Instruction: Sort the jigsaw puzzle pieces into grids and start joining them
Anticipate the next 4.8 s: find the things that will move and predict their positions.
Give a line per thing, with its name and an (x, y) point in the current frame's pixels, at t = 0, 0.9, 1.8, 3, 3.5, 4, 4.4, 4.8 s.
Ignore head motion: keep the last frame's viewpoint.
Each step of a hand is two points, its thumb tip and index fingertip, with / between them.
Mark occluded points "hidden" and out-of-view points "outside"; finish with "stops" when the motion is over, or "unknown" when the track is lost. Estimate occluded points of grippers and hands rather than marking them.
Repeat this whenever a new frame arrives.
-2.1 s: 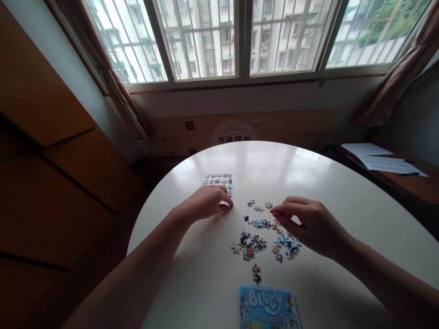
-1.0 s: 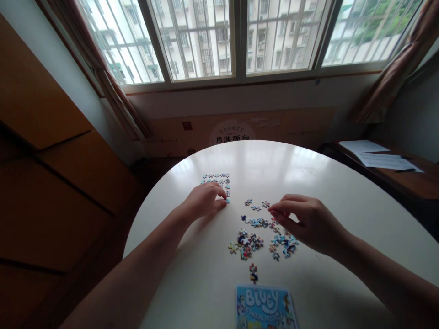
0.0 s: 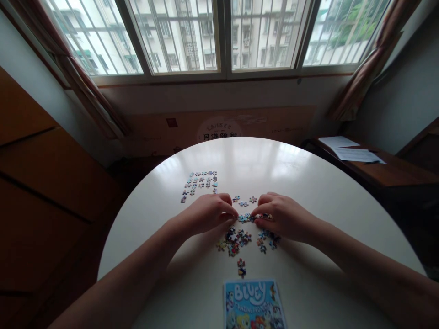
dark multicolored puzzle piece: (239, 218) (247, 212) (236, 201) (189, 203) (189, 202) (189, 201) hidden hidden
left hand: (233, 218)/(239, 220) (247, 217)/(250, 214) (236, 204)/(239, 205) (188, 200)/(189, 199) (189, 204)/(181, 199) (190, 201)/(178, 197) (223, 213)/(223, 214) (222, 212)/(228, 212)
right hand: (257, 221)/(252, 220) (262, 220)/(259, 223) (262, 223)/(258, 224) (263, 206)/(258, 204) (264, 207)/(258, 206) (263, 206)/(257, 206) (265, 200)/(259, 200) (267, 196)/(263, 195)

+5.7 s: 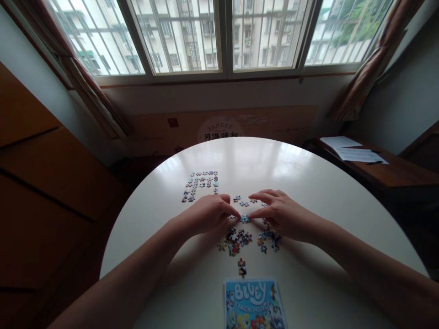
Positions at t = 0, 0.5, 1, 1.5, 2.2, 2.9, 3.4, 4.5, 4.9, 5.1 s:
blue patterned puzzle piece: hidden hidden hidden hidden (283, 228) (292, 232) stops
blue and white puzzle piece: hidden hidden hidden hidden hidden (278, 222) (281, 219) (274, 210) stops
left hand: (232, 215)/(242, 221) (229, 204)/(237, 210) (226, 201)/(233, 207) stops
right hand: (265, 218)/(247, 220) (270, 202)/(263, 204) (273, 231)/(264, 230) (265, 216)/(260, 216) (289, 230)/(290, 228) (293, 217)/(289, 219) (286, 220)/(282, 220) (285, 207)/(272, 210) (281, 208)/(272, 209) (280, 205)/(270, 208)

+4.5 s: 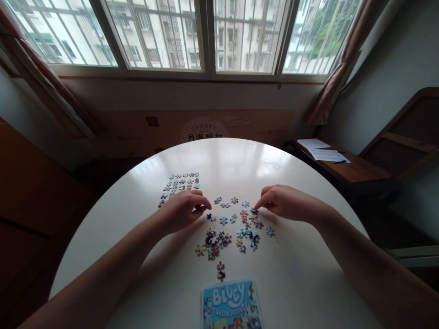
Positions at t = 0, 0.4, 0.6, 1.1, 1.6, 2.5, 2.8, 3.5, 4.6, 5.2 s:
reddish multicolored puzzle piece: hidden hidden hidden hidden hidden (210, 236) (208, 234) (179, 196) (186, 198) (187, 199)
left hand: (203, 208)/(210, 213) (202, 207)/(210, 213) (203, 208)/(211, 213) (202, 208)/(211, 213) (200, 203)/(207, 207) (208, 237)/(218, 236) (208, 236)/(216, 236) (178, 197)/(183, 198) (184, 198)/(189, 199) (187, 194)/(190, 194)
right hand: (263, 207)/(252, 211) (260, 208)/(251, 210) (259, 206)/(250, 210) (255, 203)/(244, 202) (253, 204)/(243, 202) (241, 229)/(228, 238) (238, 237)/(225, 247) (242, 223)/(231, 233) (243, 223)/(232, 231) (229, 246)/(219, 238)

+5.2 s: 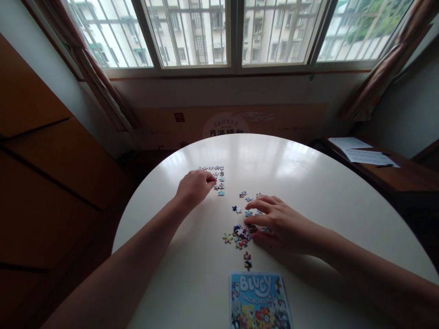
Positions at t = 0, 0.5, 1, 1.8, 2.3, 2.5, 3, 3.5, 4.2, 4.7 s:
pale multicolored puzzle piece: hidden hidden hidden hidden hidden hidden (231, 224) (221, 170) (254, 206) (209, 175)
left hand: (214, 183)/(216, 184) (222, 186)/(226, 188) (235, 222)/(241, 224) (232, 225)/(238, 228) (233, 223)/(238, 225) (231, 217)/(234, 218) (228, 226)/(232, 230) (223, 172)/(223, 172) (251, 212)/(255, 212) (206, 177)/(207, 179)
right hand: (255, 236)/(245, 227) (253, 229)/(249, 229) (261, 221)/(257, 223) (254, 219)/(252, 220) (253, 227)/(249, 226) (252, 235)/(247, 232) (254, 234)/(250, 232) (266, 204)/(261, 202) (262, 208)/(258, 207) (268, 204)/(257, 200)

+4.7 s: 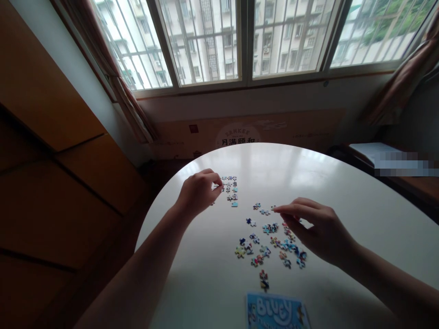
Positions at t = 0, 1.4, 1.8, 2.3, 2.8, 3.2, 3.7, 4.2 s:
pale multicolored puzzle piece: (223, 186) (220, 198) (221, 197) (220, 197) hidden hidden hidden hidden
left hand: (221, 187)/(221, 189) (214, 188)/(217, 190) (221, 197)/(221, 198) (220, 198)/(221, 198) (225, 195)/(226, 195) (228, 199)/(230, 197) (227, 196)/(229, 194) (240, 243)/(239, 241)
right hand: (285, 218)/(273, 214) (290, 216)/(279, 215) (289, 216)/(278, 215) (289, 217)/(279, 215) (289, 217)/(278, 214) (291, 217)/(280, 214) (291, 217)/(279, 214) (272, 252)/(265, 248)

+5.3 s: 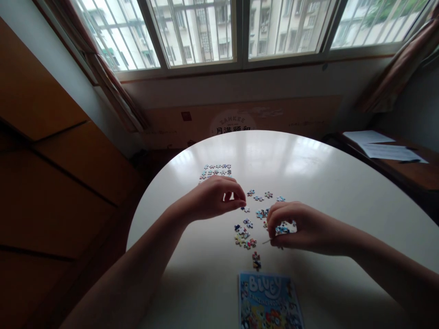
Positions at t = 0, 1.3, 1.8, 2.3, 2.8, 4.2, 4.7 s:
colorful puzzle piece: (244, 205) (214, 193) (214, 192) (213, 192) (212, 191) (212, 191) hidden
orange patterned puzzle piece: (268, 241) (267, 226) stops
white and navy puzzle piece: (248, 223) (248, 223) (248, 223) (248, 223) (248, 223) (231, 215) (222, 211)
left hand: (244, 205)/(244, 207) (214, 188)/(216, 189) (213, 193)/(215, 193) (231, 212)/(226, 211) (237, 231)/(241, 231) (219, 222)/(235, 218) (221, 209)/(216, 210)
right hand: (272, 243)/(273, 243) (277, 204)/(271, 204) (278, 201)/(273, 200) (275, 206)/(268, 205) (274, 210)/(265, 211) (275, 209)/(262, 209) (280, 206)/(264, 202)

